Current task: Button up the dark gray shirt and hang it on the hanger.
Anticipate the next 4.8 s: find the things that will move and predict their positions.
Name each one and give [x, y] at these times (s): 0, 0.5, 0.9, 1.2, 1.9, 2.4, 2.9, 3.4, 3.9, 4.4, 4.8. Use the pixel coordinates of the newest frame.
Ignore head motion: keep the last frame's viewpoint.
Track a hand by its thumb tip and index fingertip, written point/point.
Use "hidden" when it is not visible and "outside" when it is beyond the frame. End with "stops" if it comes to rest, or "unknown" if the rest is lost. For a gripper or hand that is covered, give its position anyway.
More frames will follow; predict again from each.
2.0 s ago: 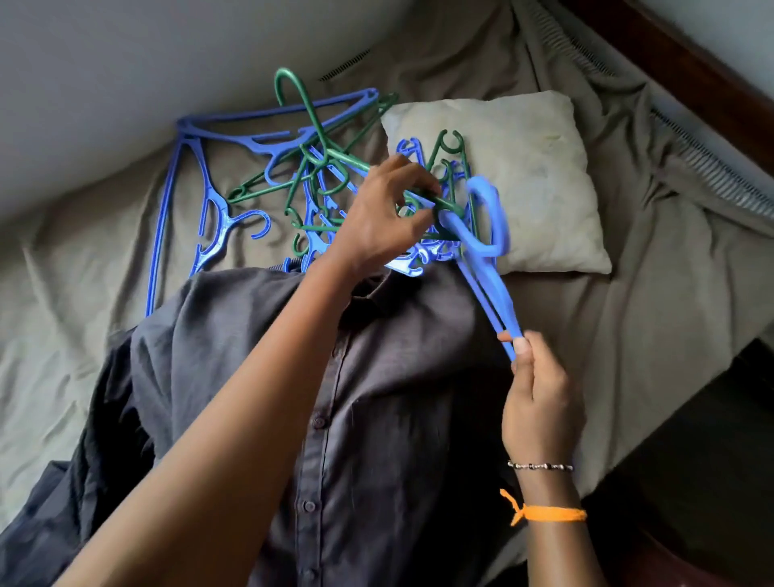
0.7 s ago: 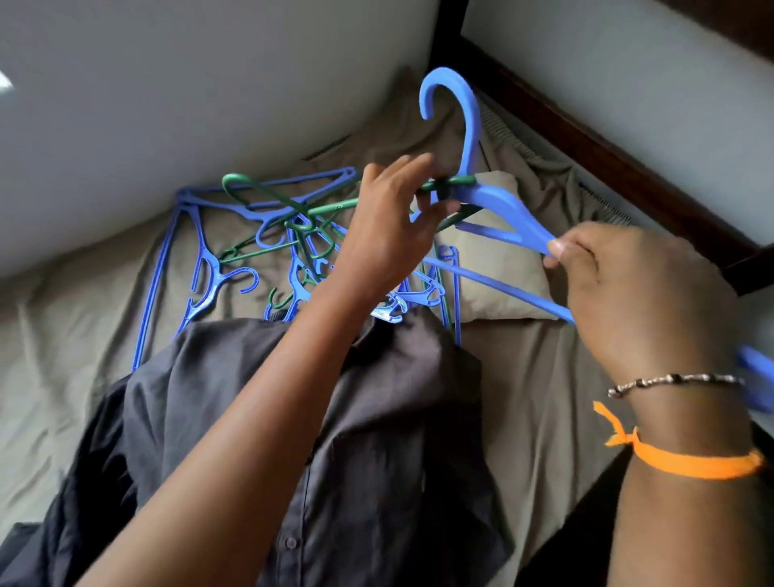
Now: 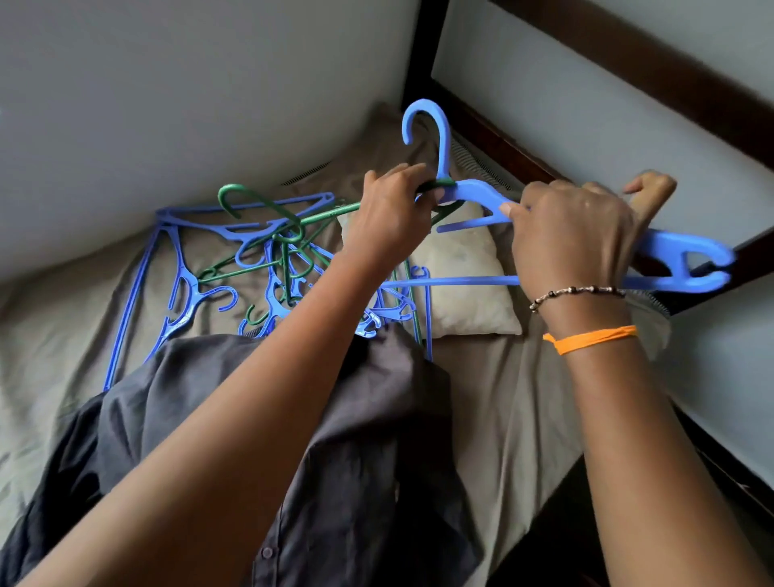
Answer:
blue plastic hanger: [466, 220] [480, 241] [489, 273] [476, 305] [487, 291] [464, 274] [487, 263] [498, 274] [484, 276] [517, 249] [499, 204]
green plastic hanger: [296, 246] [300, 246] [337, 246] [364, 251] [335, 258] [318, 268] [344, 254] [313, 279] [332, 311] [343, 248] [319, 251]
left hand: [436, 191]/[433, 199] [499, 217]/[439, 214] [460, 220]/[452, 212] [448, 239]/[459, 236] [432, 262]/[450, 252] [478, 255]/[470, 250] [492, 237]/[489, 241] [477, 245]/[476, 256] [446, 276]/[475, 259] [398, 228]/[407, 209] [377, 218]/[364, 196]
right hand: [530, 197]/[534, 224] [525, 290]/[509, 310] [524, 356]/[505, 349] [492, 395]/[491, 385] [454, 373]/[468, 365] [427, 279]/[455, 271] [483, 284]/[493, 270] [520, 263]/[534, 253] [498, 256]/[489, 258] [540, 258]/[542, 238] [525, 201]/[539, 187]

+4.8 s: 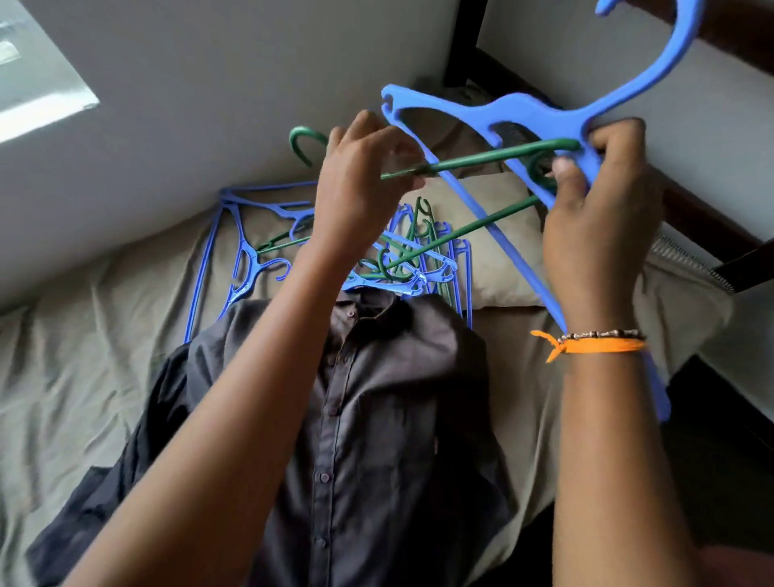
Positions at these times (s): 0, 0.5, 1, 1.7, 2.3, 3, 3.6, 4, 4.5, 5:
blue plastic hanger: [544, 163] [537, 338] [506, 332] [440, 279] [442, 265] [470, 265] [376, 178] stops
green plastic hanger: [375, 212] [461, 260] [456, 249] [333, 192] [271, 270] [270, 241] [372, 278] [370, 267] [458, 200] [365, 177]
dark gray button-up shirt: [339, 436] [339, 436] [339, 436] [339, 436] [339, 436] [339, 436] [339, 436] [339, 436] [349, 408] [298, 394]
left hand: [427, 180]/[416, 161] [400, 294]/[404, 289] [381, 288]/[370, 270] [387, 234]/[378, 241] [344, 228]/[352, 232] [324, 278]/[329, 286] [353, 325]/[362, 326] [336, 307]/[343, 311] [357, 292]/[330, 288] [260, 249]/[272, 249]
right hand: [568, 156]/[584, 144] [553, 341]/[550, 335] [502, 349]/[513, 344] [452, 294]/[452, 291] [462, 279]/[477, 262] [482, 284]/[486, 272] [393, 312]/[392, 268] [437, 263]/[479, 265] [469, 237]/[458, 244] [379, 216]/[371, 226]

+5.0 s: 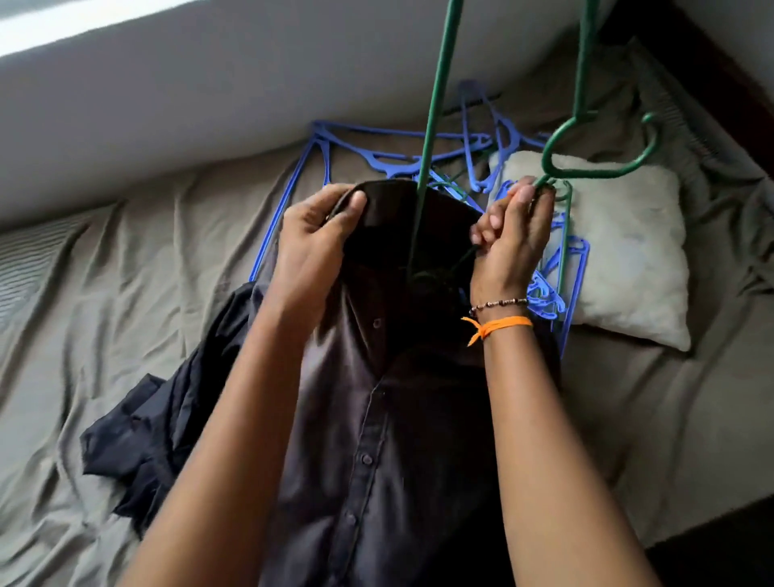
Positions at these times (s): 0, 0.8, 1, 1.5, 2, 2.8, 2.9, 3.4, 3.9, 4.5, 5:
green plastic hanger: [514, 133] [543, 253] [509, 278] [493, 313] [478, 343] stops
dark gray button-up shirt: [387, 405] [395, 446] [397, 445] [412, 414] [386, 441] [387, 435] [387, 435] [390, 437] stops
left hand: [366, 200]/[379, 203] [326, 224]/[334, 230] [358, 244]/[361, 222] [409, 439]/[396, 413] [354, 569]/[355, 540] [420, 412]/[426, 411] [421, 408]/[425, 412] [424, 417]/[417, 412] [439, 425]/[438, 435] [442, 417]/[434, 439] [431, 434]/[441, 434]
right hand: [517, 190]/[505, 201] [595, 308]/[580, 283] [570, 313]/[551, 297] [455, 374]/[443, 363] [396, 402]/[421, 409] [457, 423]/[464, 416] [456, 422]/[463, 416] [445, 432]/[447, 432] [452, 433]/[448, 427] [439, 429]/[441, 429] [455, 368]/[471, 383]

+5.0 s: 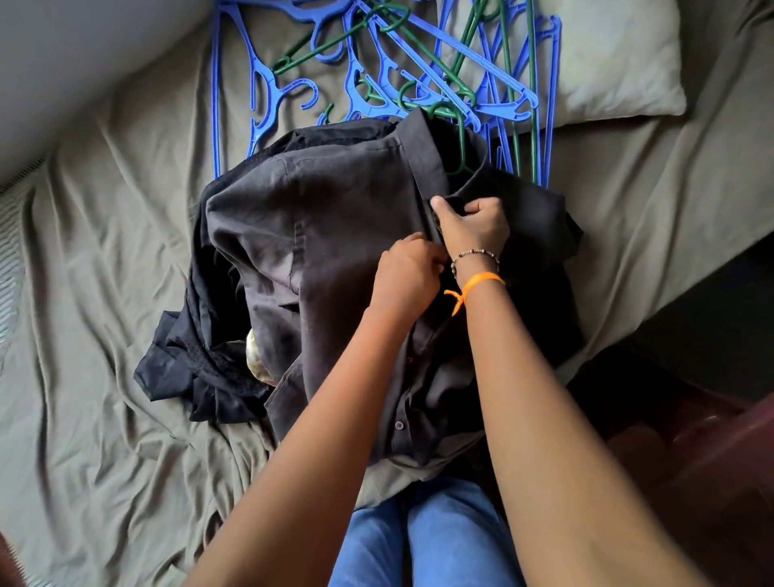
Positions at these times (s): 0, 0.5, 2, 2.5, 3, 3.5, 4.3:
dark gray button-up shirt: [399, 297] [403, 289] [405, 292] [407, 289] [405, 287] [394, 300] outside
left hand: [431, 264]/[442, 263] [402, 226]/[425, 213] [444, 214]/[448, 212] [449, 218]/[449, 219] [446, 216]/[451, 221] [420, 222]/[438, 216] unknown
right hand: [438, 194]/[459, 208] [446, 209]/[451, 217] [458, 214]/[475, 205] [448, 220]/[468, 209] [474, 211]/[492, 203] [458, 96]/[461, 97] unknown

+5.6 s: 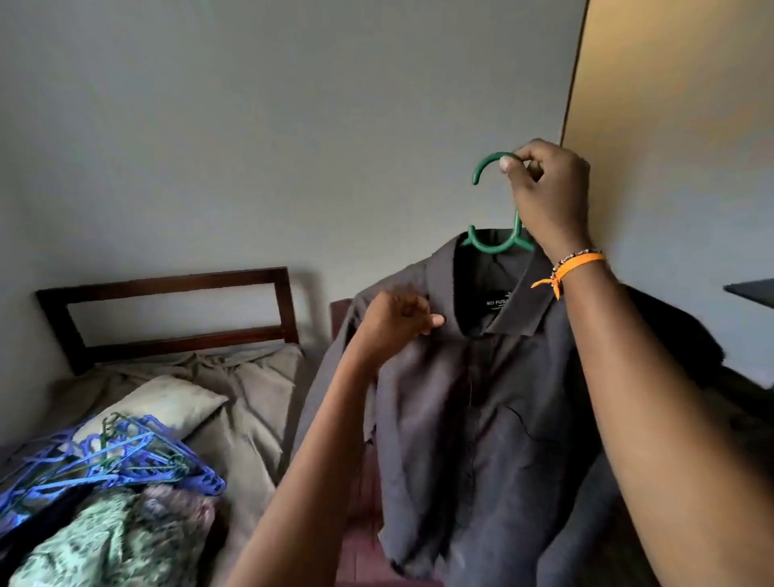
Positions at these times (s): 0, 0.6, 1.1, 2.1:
green plastic hanger: [496, 249] outside outside hidden
dark gray button-up shirt: [484, 418] outside outside hidden
left hand: [438, 324]/[424, 326] outside outside unknown
right hand: [506, 159]/[507, 174] outside unknown

